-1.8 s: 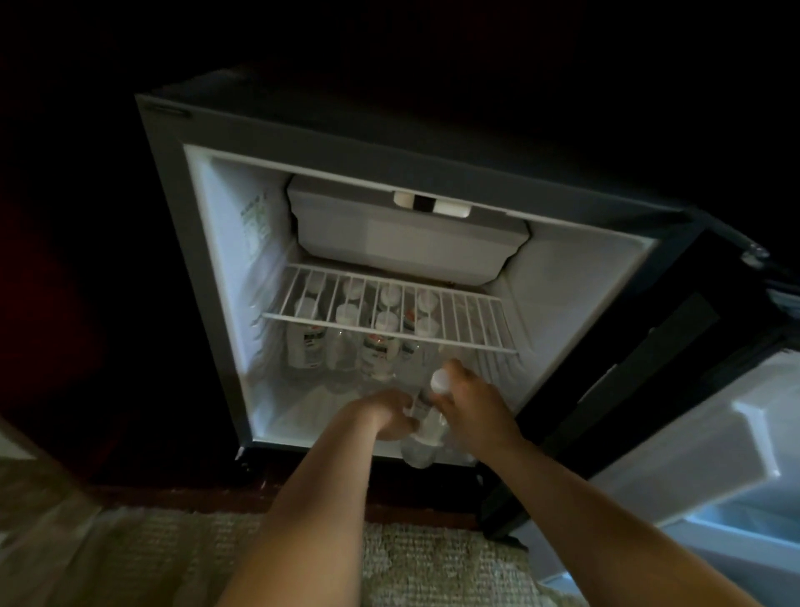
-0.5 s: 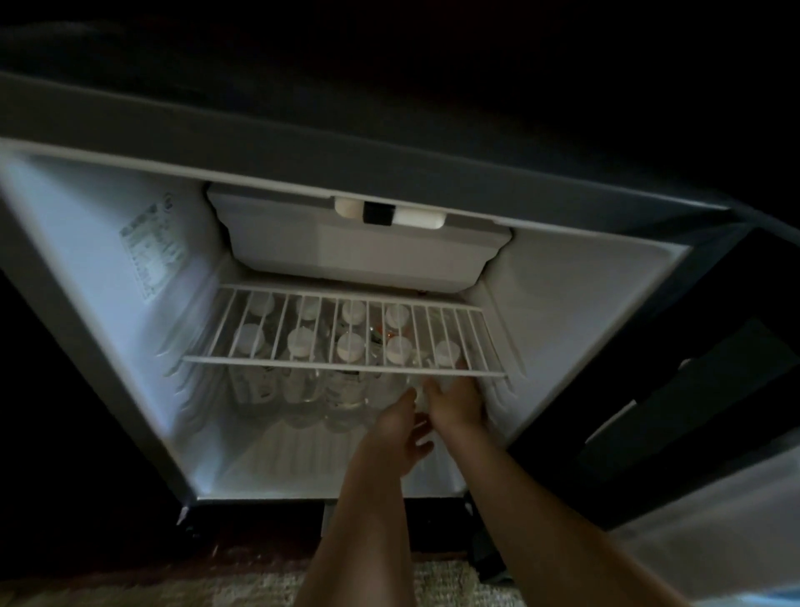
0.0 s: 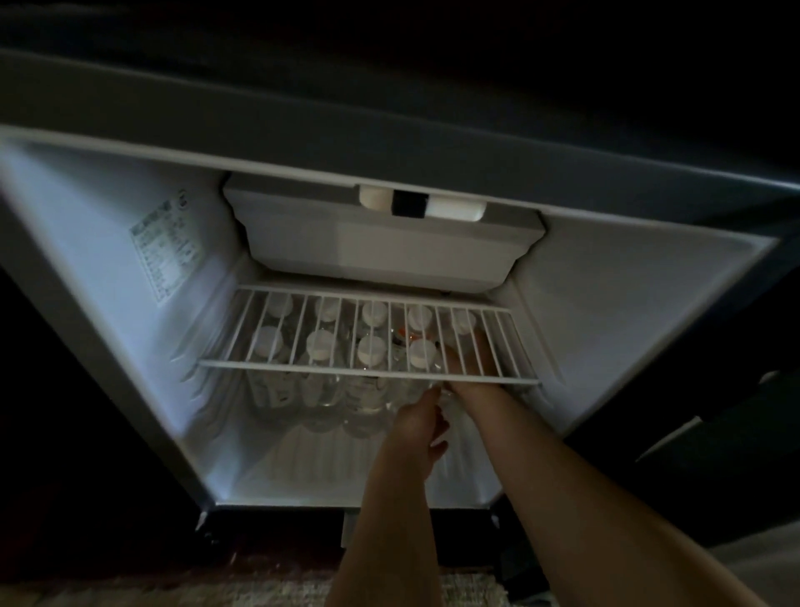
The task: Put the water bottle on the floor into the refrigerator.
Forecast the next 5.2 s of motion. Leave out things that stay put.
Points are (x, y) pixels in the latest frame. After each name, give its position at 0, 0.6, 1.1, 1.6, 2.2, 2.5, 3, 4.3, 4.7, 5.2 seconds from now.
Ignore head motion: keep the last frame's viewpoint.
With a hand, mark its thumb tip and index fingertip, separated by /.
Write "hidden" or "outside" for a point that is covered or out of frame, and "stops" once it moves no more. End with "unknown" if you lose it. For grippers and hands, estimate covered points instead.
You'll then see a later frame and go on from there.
left hand: (442, 392)/(450, 410) (417, 404)/(419, 422) (459, 470)/(434, 468) outside unknown
right hand: (436, 383)/(437, 390) (445, 371)/(454, 368) (482, 451)/(472, 455) outside unknown

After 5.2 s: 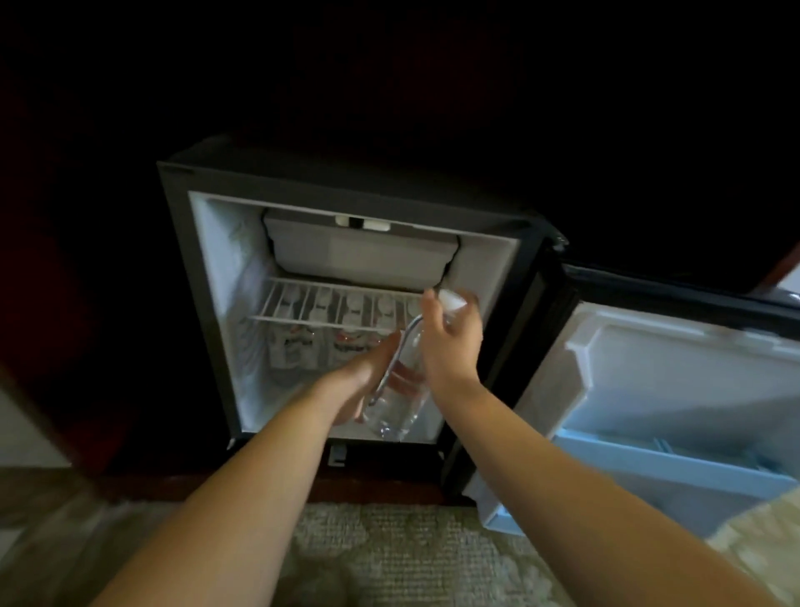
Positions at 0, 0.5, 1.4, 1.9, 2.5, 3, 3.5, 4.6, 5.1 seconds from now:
clear water bottle with white cap: (408, 369) (395, 376) (398, 383) (405, 370) (411, 356) (404, 352) stops
left hand: (407, 323)/(429, 377) (385, 367)/(382, 379) (379, 369)/(389, 391) (382, 365)/(396, 387) (398, 358)/(397, 369) (395, 367)/(378, 378) (510, 383)/(476, 394) outside outside
right hand: (432, 287)/(439, 291) (402, 322)/(413, 324) (386, 391)/(413, 360) (395, 383)/(414, 369) (414, 366)/(419, 371) (409, 359)/(404, 370) (522, 379)/(503, 406) outside unknown

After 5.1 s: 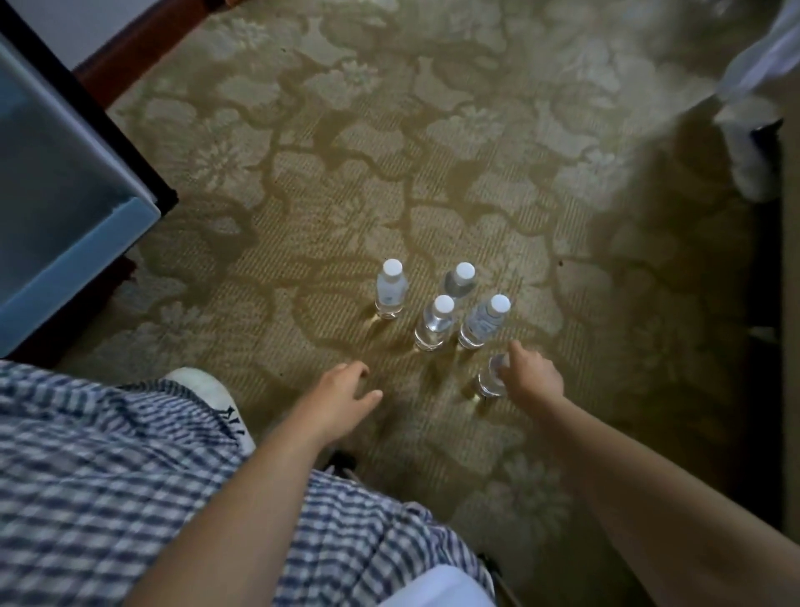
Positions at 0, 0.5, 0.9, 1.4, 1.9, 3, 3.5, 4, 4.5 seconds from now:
clear water bottle with white cap: (496, 374) (395, 372) (225, 308) hidden hidden hidden hidden hidden hidden
left hand: (382, 387)/(368, 368) (386, 411)/(373, 359) (297, 347)/(293, 313) outside unknown
right hand: (504, 361)/(516, 357) (403, 336)/(418, 338) (237, 240)/(277, 248) unknown

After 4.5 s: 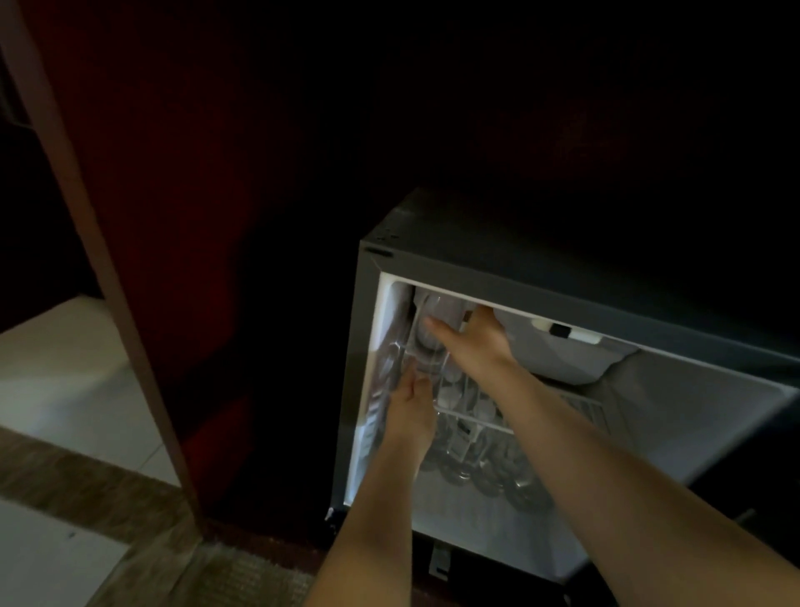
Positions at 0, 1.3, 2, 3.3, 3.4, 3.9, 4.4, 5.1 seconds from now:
clear water bottle with white cap: hidden hidden hidden hidden hidden hidden outside (479, 383)

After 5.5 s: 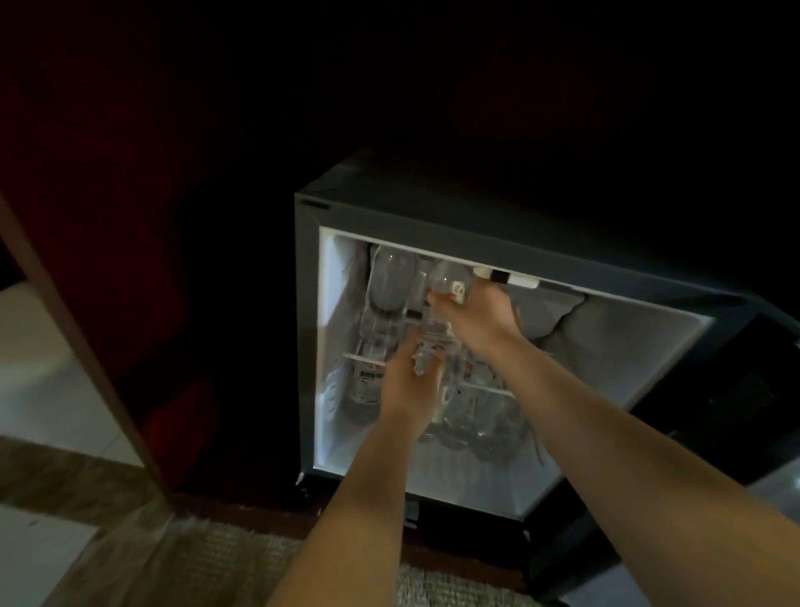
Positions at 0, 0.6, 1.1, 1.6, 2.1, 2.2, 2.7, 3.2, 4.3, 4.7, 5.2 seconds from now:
left hand: (442, 348)/(432, 323) (430, 338)/(411, 314) (425, 346)/(419, 327) (496, 421)/(516, 444) outside outside unknown
right hand: (432, 290)/(448, 307) (423, 282)/(441, 279) (423, 298)/(459, 269) (519, 377)/(510, 379) outside outside unknown

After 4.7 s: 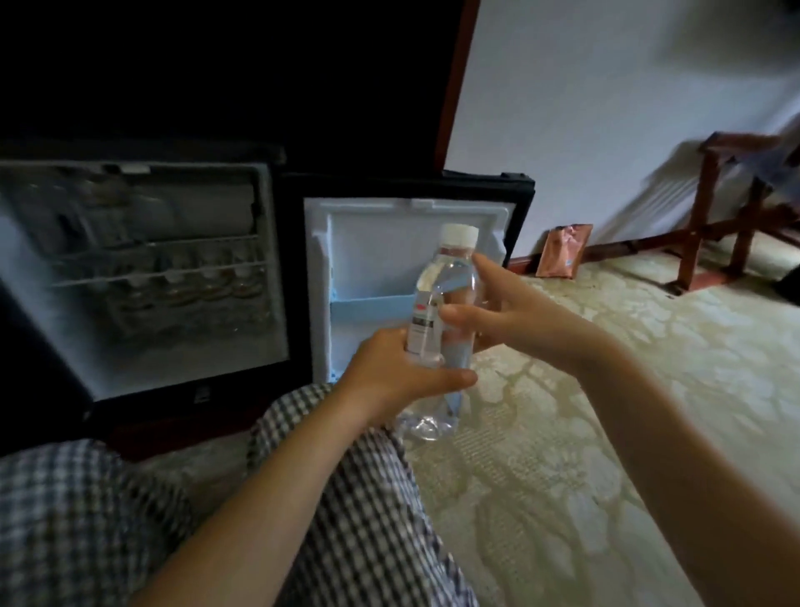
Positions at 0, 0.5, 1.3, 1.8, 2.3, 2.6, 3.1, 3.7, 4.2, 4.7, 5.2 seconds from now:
clear water bottle with white cap: (441, 333) (235, 230) (181, 224) (171, 208) (186, 205) (184, 203) (161, 209) (154, 210) (148, 208) (148, 208) hidden
left hand: (475, 372)/(461, 344) (278, 270)/(271, 250) (200, 245)/(184, 239) (176, 229)/(160, 218) (187, 226)/(177, 215) (180, 226)/(166, 214) (160, 229)/(143, 215) (144, 237)/(157, 235) (185, 264)/(198, 286) (305, 281)/(306, 312) (561, 476)/(554, 493)
right hand: (436, 310)/(425, 266) (230, 226)/(235, 192) (169, 238)/(185, 205) (161, 220)/(171, 186) (173, 206)/(193, 182) (169, 199)/(186, 182) (141, 199)/(165, 191) (156, 222)/(174, 187) (203, 243)/(202, 255) (341, 262)/(334, 269) (582, 462)/(574, 458)

